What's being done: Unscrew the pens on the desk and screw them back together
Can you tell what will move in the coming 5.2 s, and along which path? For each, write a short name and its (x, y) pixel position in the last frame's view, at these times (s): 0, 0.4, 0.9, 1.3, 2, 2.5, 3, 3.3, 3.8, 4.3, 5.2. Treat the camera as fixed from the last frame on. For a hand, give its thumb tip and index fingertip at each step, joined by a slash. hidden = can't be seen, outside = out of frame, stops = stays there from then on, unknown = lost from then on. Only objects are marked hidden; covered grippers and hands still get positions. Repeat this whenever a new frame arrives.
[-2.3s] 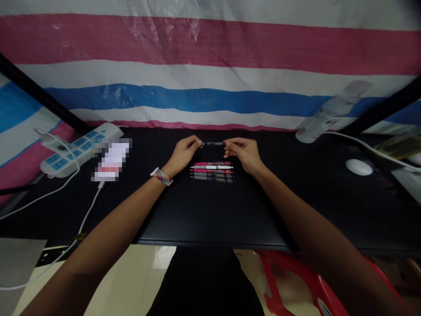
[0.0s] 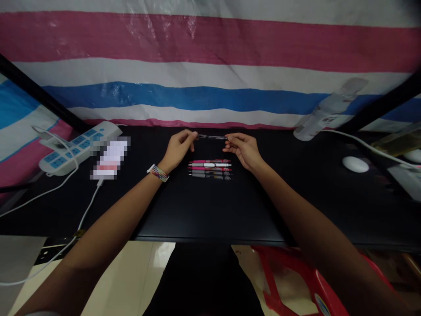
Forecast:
left hand: (198, 132)/(196, 141) (195, 135)/(194, 137) (191, 134)/(191, 131) (190, 132)/(190, 134) (191, 133)/(191, 133) (197, 137)/(196, 139) (199, 142)/(198, 138) (200, 141)/(199, 132) (199, 138)/(199, 127) (200, 137)/(199, 146) (202, 141)/(202, 138)
right hand: (225, 136)/(226, 137) (229, 134)/(228, 135) (233, 133)/(233, 133) (233, 133)/(234, 134) (234, 133)/(235, 134) (222, 139)/(224, 139) stops

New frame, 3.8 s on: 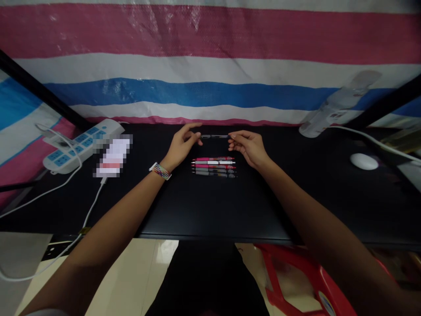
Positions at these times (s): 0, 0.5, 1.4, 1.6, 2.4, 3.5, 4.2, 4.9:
left hand: (202, 135)/(203, 124) (203, 135)/(202, 143) (205, 138)/(206, 135) stops
right hand: (228, 133)/(229, 135) (228, 133)/(230, 135) (229, 134)/(230, 134) (228, 134)/(229, 135) (236, 133)/(231, 129) (233, 131)/(231, 125) (237, 126)/(232, 128) (235, 130)/(235, 121)

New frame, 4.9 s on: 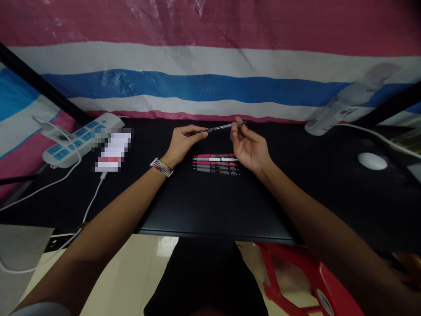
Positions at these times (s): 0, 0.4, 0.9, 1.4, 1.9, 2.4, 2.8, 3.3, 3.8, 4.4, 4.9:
gray and black pen: (222, 127) (222, 127) (221, 139) (216, 154) (216, 156) (213, 154) stops
gray and black pen: (216, 172) (216, 172) (216, 172) (216, 172) (216, 172) (214, 171) (213, 177) (214, 175) (220, 148) (216, 137) (215, 133)
left hand: (210, 134)/(208, 130) (209, 134)/(207, 129) (211, 140)/(210, 139) (211, 147)/(207, 151) (207, 147)/(208, 151) (208, 146)/(208, 150) (208, 145)/(208, 150) (209, 138)/(210, 149) (218, 143)/(215, 146) (204, 134)/(207, 134) (208, 134)/(207, 129)
right hand: (239, 126)/(239, 117) (236, 126)/(237, 119) (233, 130)/(235, 135) (227, 151)/(226, 152) (227, 151)/(227, 154) (208, 171)/(213, 174) (205, 183)/(207, 178) (211, 174)/(209, 177) (220, 150)/(215, 147) (229, 135)/(229, 134) (230, 133)/(231, 132)

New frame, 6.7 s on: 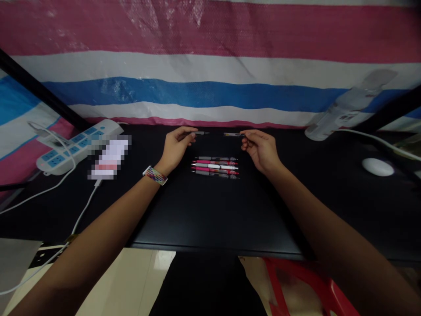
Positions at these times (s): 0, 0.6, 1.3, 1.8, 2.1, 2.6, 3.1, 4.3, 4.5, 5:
gray and black pen: (222, 134) (224, 134) (214, 141) (215, 139) (214, 140) (217, 142) (219, 137) stops
left hand: (195, 135)/(198, 131) (194, 135)/(197, 132) (202, 130)/(192, 153) (206, 142)/(205, 129) (207, 142)/(206, 128) (205, 144)/(207, 141) (208, 140)/(204, 136) stops
right hand: (242, 132)/(242, 133) (245, 131)/(244, 132) (230, 139)/(230, 138) (231, 137)/(231, 138) (231, 138)/(230, 138) (230, 138)/(231, 139) (240, 135)/(231, 131) (239, 134)/(232, 131) (243, 131)/(233, 129) (240, 135)/(236, 131)

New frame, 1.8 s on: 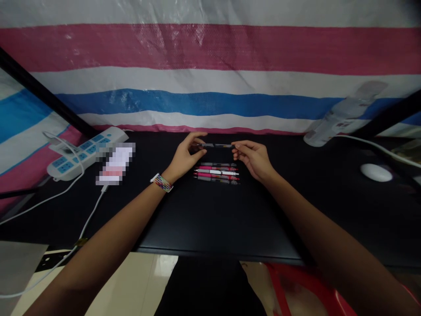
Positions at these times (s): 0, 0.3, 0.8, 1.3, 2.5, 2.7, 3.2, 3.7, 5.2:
left hand: (208, 149)/(207, 136) (208, 148)/(208, 135) (207, 150)/(209, 147) (209, 147)/(205, 143) stops
right hand: (231, 144)/(231, 144) (231, 145)/(231, 144) (231, 145)/(231, 146) (240, 142)/(231, 138) (239, 141)/(233, 138) stops

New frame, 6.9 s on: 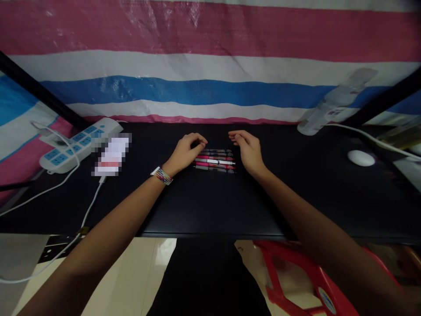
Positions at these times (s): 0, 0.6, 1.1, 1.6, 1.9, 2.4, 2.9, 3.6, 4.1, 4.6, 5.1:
gray and black pen: (214, 170) (214, 170) (214, 170) (214, 170) (214, 170) (212, 170) (213, 164) (218, 138) (215, 137) stops
left hand: (204, 144)/(207, 145) (207, 139)/(211, 144) (205, 139)/(207, 139) (204, 139)/(207, 140) (199, 137)/(204, 139) (200, 137)/(204, 139) (202, 131)/(207, 141) (208, 137)/(208, 136) (202, 137)/(204, 136) (205, 135)/(203, 129) (198, 126)/(195, 141)
right hand: (234, 133)/(227, 135) (223, 138)/(217, 140) (219, 144)/(213, 145) (217, 146)/(211, 149) (211, 155)/(209, 162) (206, 169)/(208, 171) (210, 166)/(210, 170) (231, 134)/(229, 138) (224, 139)/(225, 137) (226, 137)/(228, 134) (229, 135)/(229, 132)

